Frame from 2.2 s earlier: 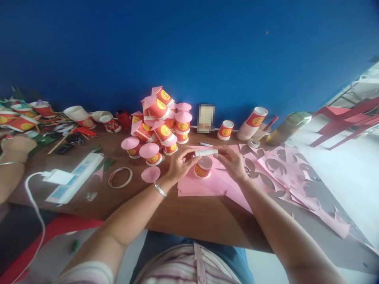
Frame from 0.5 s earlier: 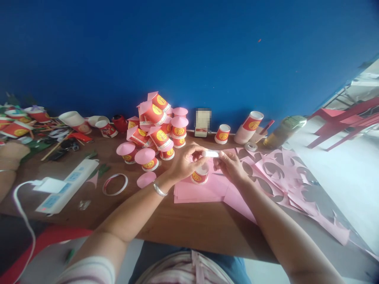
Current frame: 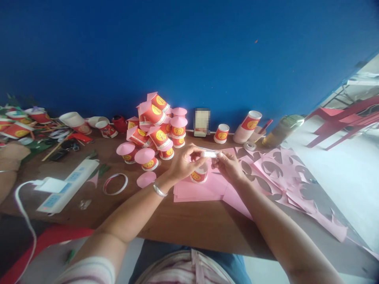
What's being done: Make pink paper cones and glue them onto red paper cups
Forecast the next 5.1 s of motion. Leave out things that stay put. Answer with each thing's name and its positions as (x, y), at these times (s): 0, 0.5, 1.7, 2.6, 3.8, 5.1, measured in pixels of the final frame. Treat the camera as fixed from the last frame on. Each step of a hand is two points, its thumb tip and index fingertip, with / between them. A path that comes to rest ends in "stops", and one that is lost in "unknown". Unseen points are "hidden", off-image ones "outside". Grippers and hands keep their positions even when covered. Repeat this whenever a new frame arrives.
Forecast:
white glue tube: (210, 155) (209, 155) (220, 163) (222, 163) (220, 162) (221, 161)
left hand: (207, 158)/(204, 156) (206, 161)/(204, 153) (206, 180)/(202, 165) (205, 181)/(203, 164) (207, 180)/(204, 166) (203, 182)/(205, 164)
right hand: (218, 153)/(215, 159) (217, 155)/(215, 159) (212, 164)/(215, 163) (215, 165)/(217, 164) (212, 164)/(215, 164) (213, 161)/(216, 163)

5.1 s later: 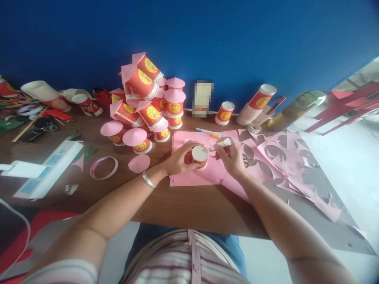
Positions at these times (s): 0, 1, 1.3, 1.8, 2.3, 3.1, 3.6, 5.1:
white glue tube: (223, 144) (222, 146) (222, 144) (224, 146) (226, 145) (225, 144) (224, 142) (231, 140)
left hand: (201, 166)/(204, 147) (205, 167)/(202, 147) (204, 168)/(199, 147) (206, 168)/(201, 149) (205, 168)/(204, 149) (204, 170)/(207, 148) (207, 170)/(206, 150) (201, 161)/(198, 143)
right hand: (214, 145)/(216, 146) (213, 149)/(216, 148) (212, 146)/(216, 147) (214, 148)/(217, 148) (215, 147)/(219, 146) (213, 146)/(218, 146) (212, 145)/(218, 149) (225, 137)/(228, 139)

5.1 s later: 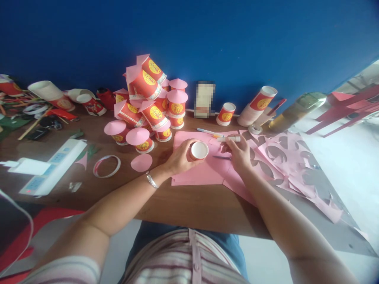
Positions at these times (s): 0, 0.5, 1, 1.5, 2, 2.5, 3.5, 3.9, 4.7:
white glue tube: (233, 140) (231, 140) (231, 140) (224, 146) (225, 145) (225, 147) (229, 143) stops
left hand: (203, 160)/(200, 143) (202, 164)/(204, 144) (206, 174)/(206, 149) (208, 170)/(204, 153) (208, 169)/(204, 153) (208, 169)/(204, 153) (207, 169)/(203, 152) (204, 166)/(202, 146) (205, 168)/(203, 147)
right hand: (227, 137)/(229, 139) (222, 139)/(227, 140) (225, 139)/(226, 142) (216, 149)/(219, 148) (215, 146)/(219, 146) (215, 149)/(219, 149) (222, 143)/(224, 146) (224, 138)/(226, 144) (222, 139)/(225, 145)

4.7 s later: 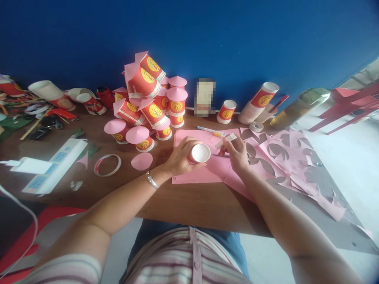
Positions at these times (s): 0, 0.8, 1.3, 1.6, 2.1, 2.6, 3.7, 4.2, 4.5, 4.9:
white glue tube: (229, 139) (216, 154) (204, 155) (204, 153) (202, 153) (202, 154) (220, 134) (216, 137) stops
left hand: (205, 166)/(203, 145) (208, 170)/(204, 149) (203, 159)/(199, 154) (202, 159)/(195, 152) (203, 161)/(198, 148) (202, 160)/(192, 156) (185, 143)/(191, 141) (202, 133)/(199, 130) (205, 132)/(203, 130) (207, 135)/(204, 133)
right hand: (223, 137)/(225, 143) (219, 149)/(214, 150) (214, 152)/(209, 151) (212, 155)/(211, 150) (209, 156)/(208, 154) (209, 158)/(209, 154) (220, 139)/(222, 139) (217, 140)/(218, 141) stops

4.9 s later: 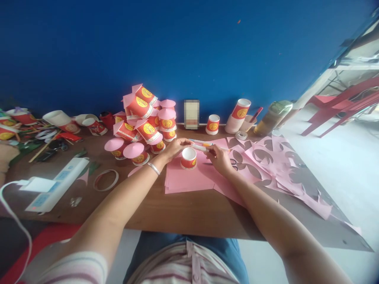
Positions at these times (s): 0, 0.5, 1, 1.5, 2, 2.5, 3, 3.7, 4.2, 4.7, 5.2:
pink paper cone: (134, 172) (134, 172) (134, 172) (134, 172) (138, 175) (146, 177) (176, 149) (188, 155) (191, 156) stops
left hand: (195, 146)/(194, 145) (187, 148)/(190, 147) (178, 163)/(186, 153) (156, 180)/(162, 171) (141, 178)/(137, 167) (146, 178)/(144, 172) (174, 150)/(171, 138) (185, 156)/(183, 142) (186, 154)/(182, 148) (186, 153)/(183, 156) (189, 153)/(184, 159)
right hand: (206, 152)/(206, 151) (214, 151)/(211, 148) (209, 155)/(201, 151) (208, 158)/(199, 151) (206, 157)/(199, 152) (205, 156)/(199, 151) (206, 155)/(201, 153) (206, 153)/(204, 157) (202, 157)/(206, 162) stops

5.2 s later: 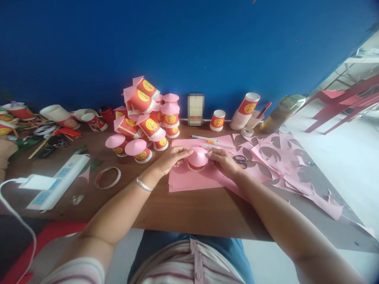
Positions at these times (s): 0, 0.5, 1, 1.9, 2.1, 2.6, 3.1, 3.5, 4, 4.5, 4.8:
left hand: (195, 151)/(189, 156) (196, 152)/(188, 157) (195, 152)/(189, 157) (195, 153)/(187, 156) (194, 153)/(187, 156) (193, 151)/(188, 156) (195, 151)/(186, 156) (192, 147)/(187, 155) (199, 173)/(200, 156) (202, 171)/(191, 154) (197, 170)/(185, 152)
right hand: (206, 154)/(211, 161) (206, 153)/(211, 160) (206, 153)/(210, 159) (205, 153)/(209, 160) (205, 153)/(209, 160) (205, 152)/(210, 159) (203, 153)/(209, 161) (204, 151)/(208, 160) (210, 146)/(210, 156) (208, 148)/(210, 158) (207, 150)/(209, 158)

